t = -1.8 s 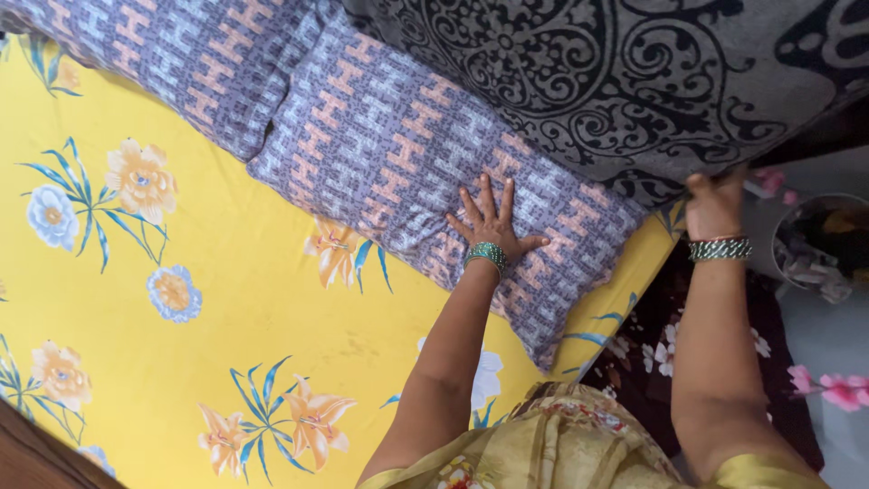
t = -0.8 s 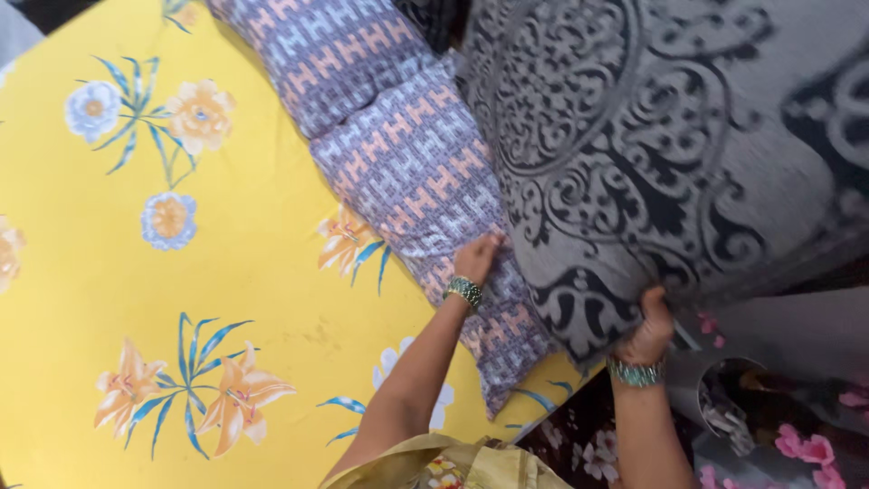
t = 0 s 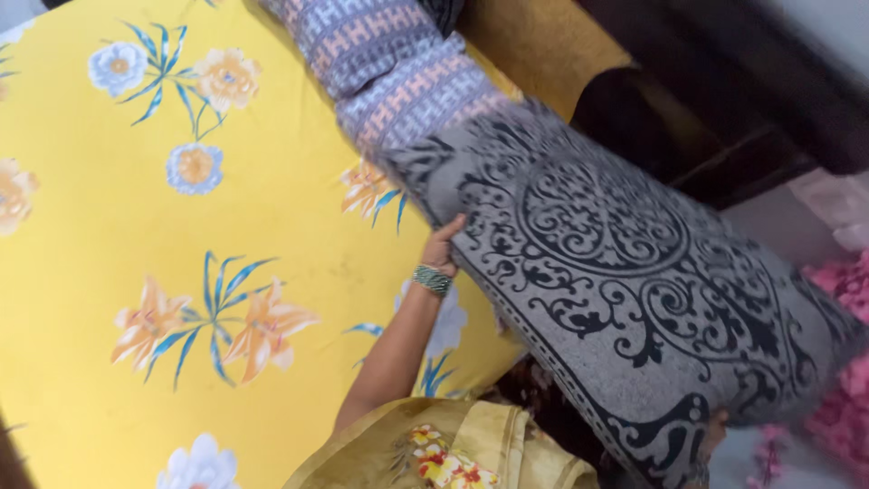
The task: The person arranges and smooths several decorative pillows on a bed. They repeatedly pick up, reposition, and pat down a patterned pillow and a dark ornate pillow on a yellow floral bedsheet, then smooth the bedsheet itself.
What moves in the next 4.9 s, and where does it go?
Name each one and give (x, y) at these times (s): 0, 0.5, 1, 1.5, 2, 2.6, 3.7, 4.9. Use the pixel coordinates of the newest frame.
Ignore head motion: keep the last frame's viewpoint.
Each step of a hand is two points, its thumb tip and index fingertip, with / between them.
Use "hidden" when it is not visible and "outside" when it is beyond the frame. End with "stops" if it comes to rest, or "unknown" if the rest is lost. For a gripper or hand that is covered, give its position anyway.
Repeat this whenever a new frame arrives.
grey pillow with black ornate pattern: (604, 224) (369, 305) (351, 336) stops
left hand: (461, 219)/(467, 213) (273, 402)/(270, 378) (284, 431)/(251, 433) (355, 341)/(324, 316) (315, 340)/(282, 324) (370, 351)/(351, 324) (365, 386)/(343, 349) (299, 301)/(272, 281)
right hand: (676, 396)/(685, 357) (510, 373)/(503, 348) (489, 346)/(503, 326) (393, 319)/(399, 292) (421, 295)/(435, 271) (380, 334)/(386, 306) (401, 370)/(406, 340) (413, 297)/(425, 274)

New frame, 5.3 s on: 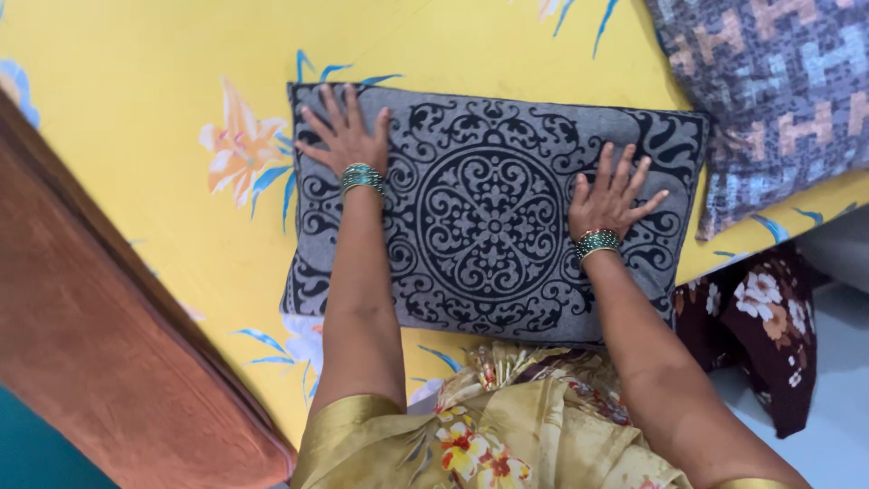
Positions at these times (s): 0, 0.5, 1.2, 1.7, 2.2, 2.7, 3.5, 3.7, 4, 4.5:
left hand: (386, 111)/(348, 84) (374, 161)/(334, 135) (418, 199)/(380, 179) (413, 201)/(378, 182) (418, 199)/(380, 181) (417, 203)/(380, 182) (421, 204)/(381, 184) (419, 206)/(379, 184) (528, 225)/(500, 187) (478, 245)/(446, 210)
right hand: (582, 175)/(612, 142) (577, 174)/(607, 141) (587, 182)/(618, 151) (515, 270)/(533, 237) (651, 260)/(685, 240) (473, 201)/(483, 162) (591, 200)/(626, 168) (563, 214)/(580, 182) (561, 203)/(579, 171) (567, 210)/(583, 177)

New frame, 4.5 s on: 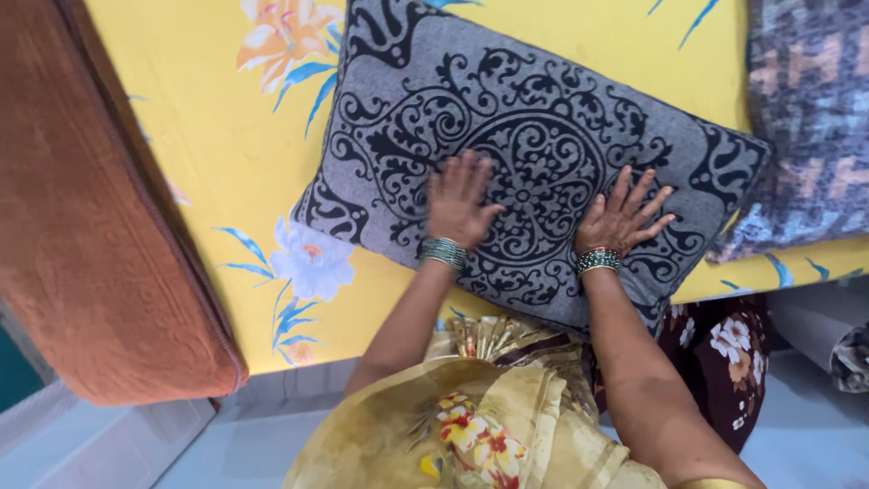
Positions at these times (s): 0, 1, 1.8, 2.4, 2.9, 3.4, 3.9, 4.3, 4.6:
left hand: (504, 208)/(486, 160) (480, 87)/(444, 43) (482, 113)/(458, 61) (506, 177)/(491, 133) stops
right hand: (600, 199)/(629, 169) (600, 198)/(628, 169) (596, 199)/(624, 171) (608, 196)/(639, 165) (681, 136)/(713, 110) (588, 230)/(623, 204) (702, 223)/(744, 216) (515, 262)/(535, 234) (590, 269)/(621, 248)

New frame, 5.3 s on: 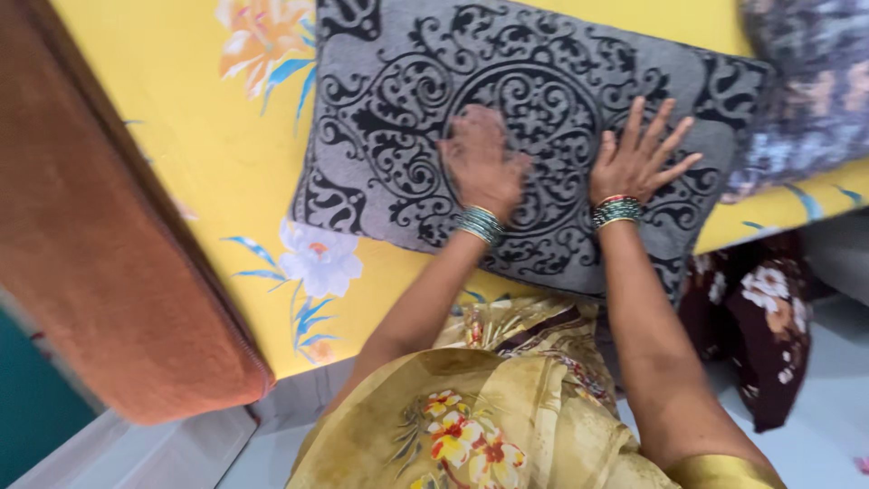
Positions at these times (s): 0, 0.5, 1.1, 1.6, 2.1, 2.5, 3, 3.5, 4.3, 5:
left hand: (528, 158)/(498, 112) (478, 180)/(435, 138) (446, 151)/(410, 112) (422, 44)/(386, 4) (548, 167)/(541, 114) (536, 165)/(536, 120) (525, 165)/(528, 120) (516, 167)/(516, 122) outside outside
right hand: (611, 134)/(643, 100) (613, 135)/(639, 101) (609, 136)/(640, 102) (603, 142)/(634, 107) (595, 140)/(624, 106) (594, 138)/(624, 105) (628, 137)/(659, 98) outside outside outside

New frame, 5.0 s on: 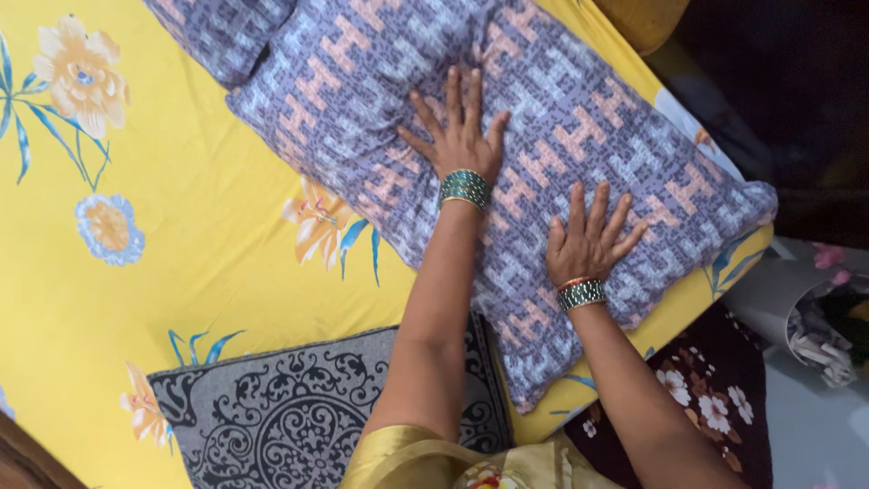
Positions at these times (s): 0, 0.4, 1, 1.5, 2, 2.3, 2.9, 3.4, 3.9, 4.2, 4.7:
left hand: (506, 112)/(475, 72) (474, 56)/(447, 19) (437, 33)/outside (501, 215)/(479, 170) (390, 99)/(350, 68) (385, 78)/(338, 55) (508, 51)/(484, 16) (465, 96)/(432, 53) (465, 130)/(435, 91) stops
right hand: (557, 221)/(580, 186) (560, 222)/(581, 190) (561, 215)/(585, 184) (566, 211)/(591, 181) (564, 209)/(587, 179) (565, 210)/(589, 180) (566, 212)/(588, 182) (564, 212)/(586, 183) (545, 178)/(575, 141) (471, 110)/(503, 67) (586, 169)/(645, 146)

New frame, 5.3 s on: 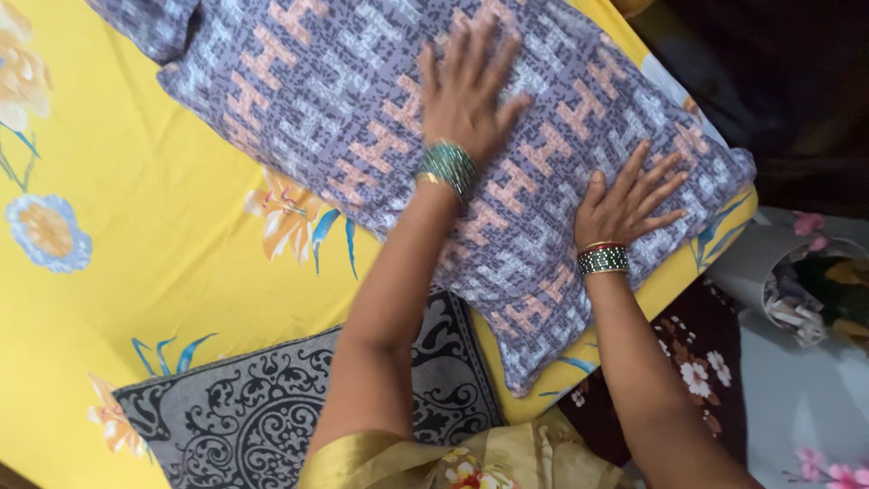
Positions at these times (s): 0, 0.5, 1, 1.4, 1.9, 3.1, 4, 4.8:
grey pillow with black ornate pattern: (299, 444) (299, 444) (299, 444) (299, 444) (299, 444) (299, 444) (311, 451) outside
right hand: (599, 171)/(646, 146) (601, 167)/(647, 141) (603, 167)/(647, 139) (606, 164)/(650, 137) (614, 164)/(655, 141) (528, 314)/(589, 298) (461, 438)/(503, 393) (489, 485)/(503, 438)

